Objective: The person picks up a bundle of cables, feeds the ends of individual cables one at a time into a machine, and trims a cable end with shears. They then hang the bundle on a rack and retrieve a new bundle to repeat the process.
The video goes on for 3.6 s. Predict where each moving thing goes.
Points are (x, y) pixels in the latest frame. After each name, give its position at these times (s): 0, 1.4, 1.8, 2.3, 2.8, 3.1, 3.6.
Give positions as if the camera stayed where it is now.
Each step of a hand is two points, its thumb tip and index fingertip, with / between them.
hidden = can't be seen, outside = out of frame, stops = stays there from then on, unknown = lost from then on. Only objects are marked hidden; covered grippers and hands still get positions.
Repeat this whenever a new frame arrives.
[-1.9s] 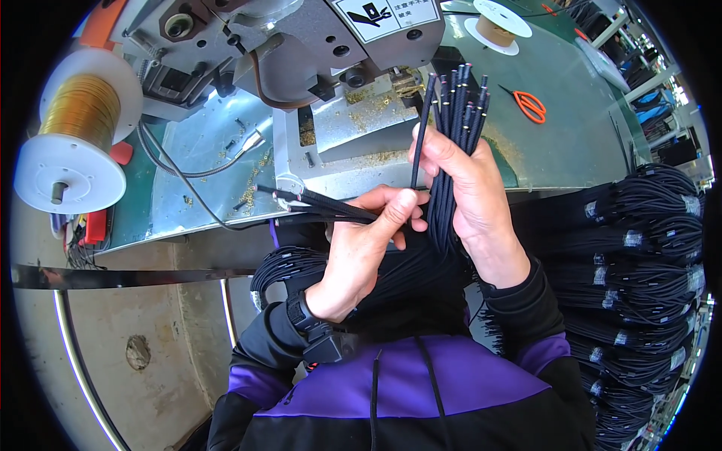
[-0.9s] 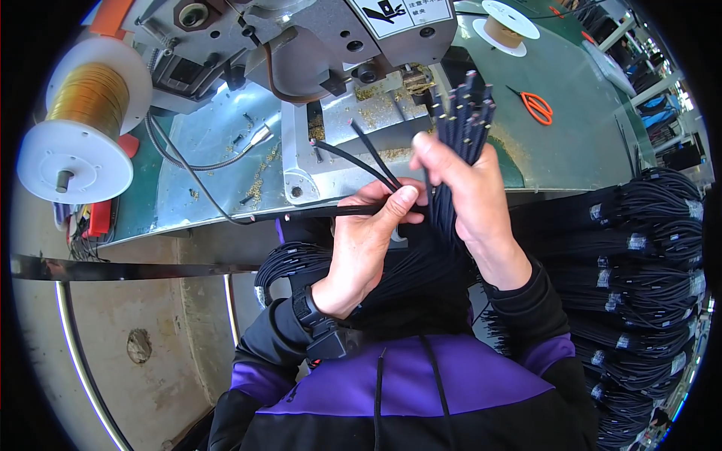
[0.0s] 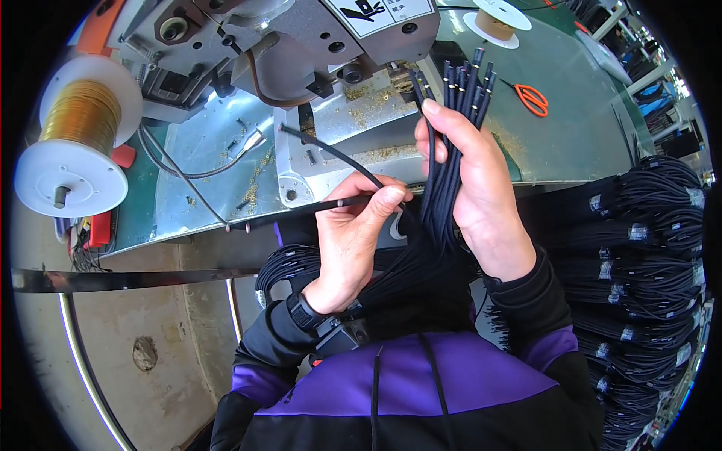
bundle of black cables: (438, 231) (453, 258) (443, 263) (356, 295) (324, 293) (318, 306) (331, 304)
orange-handled shears: (529, 98) (529, 98) (525, 96) (548, 115) (347, 239) (350, 240) (513, 125)
left hand: (397, 191)/(399, 190) (355, 186)/(369, 191) (310, 212)/(326, 207) (298, 212)/(305, 198) (304, 232)/(307, 220) (306, 238)/(307, 227) (354, 239)/(361, 233)
right hand: (431, 103)/(424, 125) (568, 161)/(576, 144) (536, 96)/(542, 89) (535, 130)/(532, 123) (351, 266)/(365, 223) (349, 250)/(369, 224) (506, 131)/(512, 128)

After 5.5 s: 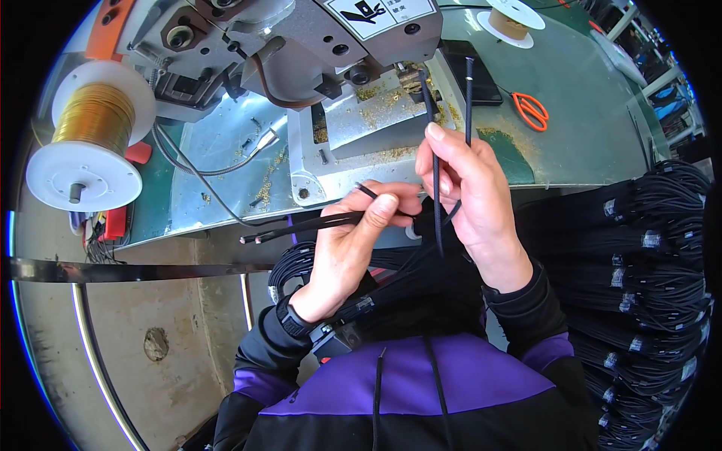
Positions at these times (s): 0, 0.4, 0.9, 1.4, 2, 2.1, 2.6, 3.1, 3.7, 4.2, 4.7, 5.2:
bundle of black cables: (423, 248) (422, 249) (427, 251) (420, 260) (422, 253) (423, 256) (422, 250) (410, 274) (415, 271) (430, 295) (478, 286) (558, 398)
left hand: (399, 199)/(417, 195) (366, 177)/(383, 166) (367, 182)/(378, 169) (409, 206)/(399, 192) (386, 202)/(366, 153) (403, 217)/(384, 159) (374, 214)/(359, 172) (371, 310)/(370, 283) (397, 301)/(402, 272) (335, 370)/(362, 334) (283, 302)/(294, 284) (322, 267)/(365, 239)
right hand: (430, 132)/(420, 169) (417, 116)/(404, 144) (441, 122)/(430, 153) (415, 129)/(405, 166) (424, 105)/(405, 134) (424, 125)/(403, 153) (419, 87)/(423, 119) (686, 211)/(663, 199) (463, 299)/(447, 310) (497, 257)/(458, 249) (574, 335)/(538, 298) outside/(601, 439)

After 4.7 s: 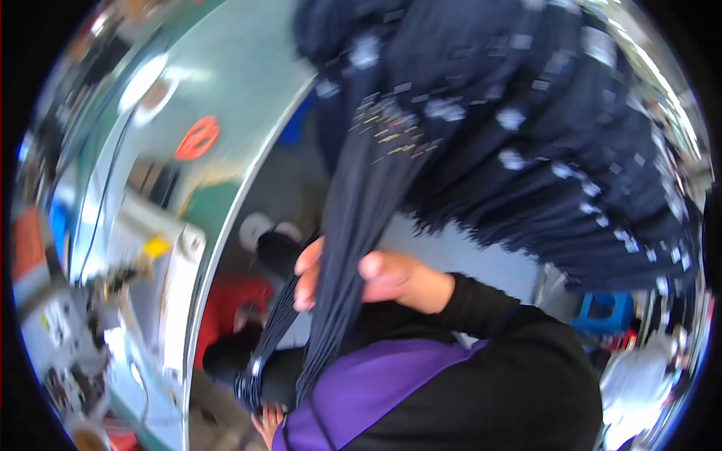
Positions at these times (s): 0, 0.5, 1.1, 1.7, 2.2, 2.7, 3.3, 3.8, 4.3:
bundle of black cables: (344, 265) (504, 260) (675, 251) (614, 216) (628, 211) hidden hidden hidden hidden
left hand: (287, 414)/(274, 398) (238, 391)/(230, 352) unknown
right hand: (379, 251)/(308, 275) (642, 273)/(589, 261) (602, 280)/(632, 248) (632, 191)/(638, 193) (591, 121)/(564, 40) (68, 323)/(100, 309) (232, 385)/(257, 379) (269, 282)/(286, 291) (262, 300)/(278, 306)

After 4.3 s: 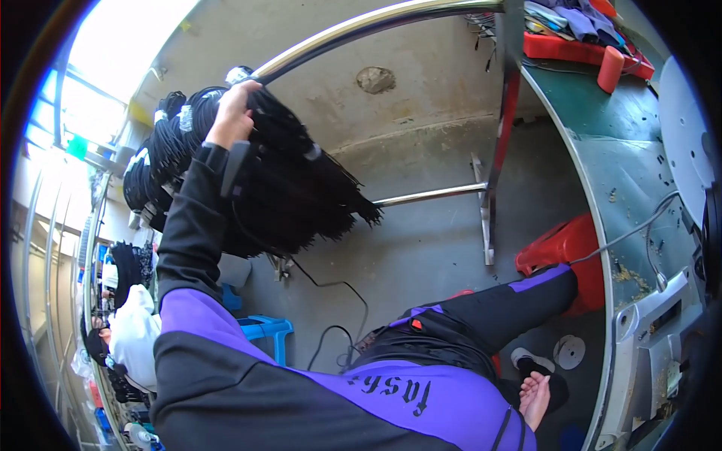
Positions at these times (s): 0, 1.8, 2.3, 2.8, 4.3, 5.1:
bundle of black cables: (288, 135) hidden (585, 373) (491, 326) outside (537, 375)

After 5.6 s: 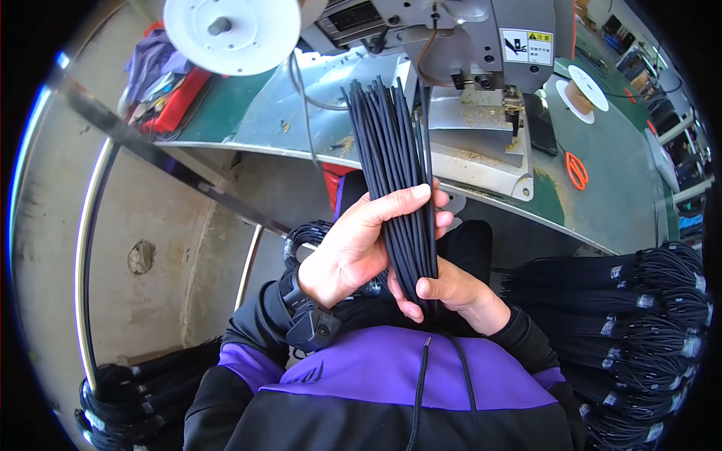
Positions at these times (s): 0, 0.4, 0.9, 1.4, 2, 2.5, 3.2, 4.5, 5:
bundle of black cables: (412, 242) (459, 230) (454, 223) (460, 217) (456, 205) (454, 204) (469, 232) (468, 218) (479, 227)
left hand: (423, 194)/(431, 188) (479, 208)/(480, 203) (457, 172)/(459, 177) (459, 153)/(463, 158) (438, 125)/(445, 124) (449, 135)/(452, 132) (488, 197)/(487, 192) (482, 176)/(480, 168) (499, 197)/(495, 187)
right hand: (430, 292)/(399, 296) (485, 177)/(477, 190) (517, 127)/(498, 146) (489, 165)/(475, 178) (517, 122)/(502, 141) (515, 122)/(501, 140) (518, 155)/(496, 170) (503, 144)/(489, 160) (509, 143)/(489, 157)

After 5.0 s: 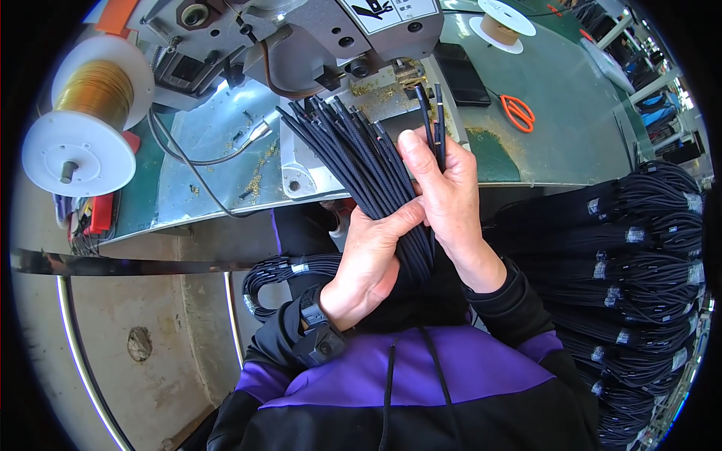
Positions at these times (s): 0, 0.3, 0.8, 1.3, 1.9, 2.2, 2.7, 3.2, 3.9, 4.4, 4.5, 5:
bundle of black cables: (410, 242) (407, 244) (384, 234) (395, 232) (380, 224) (382, 221) (371, 218) (390, 223) (387, 220) (382, 222) (381, 221) (393, 225)
left hand: (424, 197)/(419, 184) (421, 199)/(414, 189) (378, 180)/(372, 175) (389, 174)/(382, 167) (348, 155)/(351, 152) (353, 154)/(363, 156) (328, 144)/(333, 138) (380, 168)/(380, 163) (378, 163)/(380, 161) (357, 155)/(359, 156) (355, 153)/(357, 155) (365, 154)/(374, 154)
right hand: (414, 133)/(398, 155) (426, 135)/(404, 159) (418, 100)/(401, 129) (398, 133)/(385, 149) (397, 119)/(382, 138) (419, 147)/(408, 165) (421, 100)/(406, 125) (430, 114)/(414, 133) (428, 103)/(414, 126) (426, 92)/(409, 112) (424, 86)/(408, 105) (405, 157)/(399, 166)

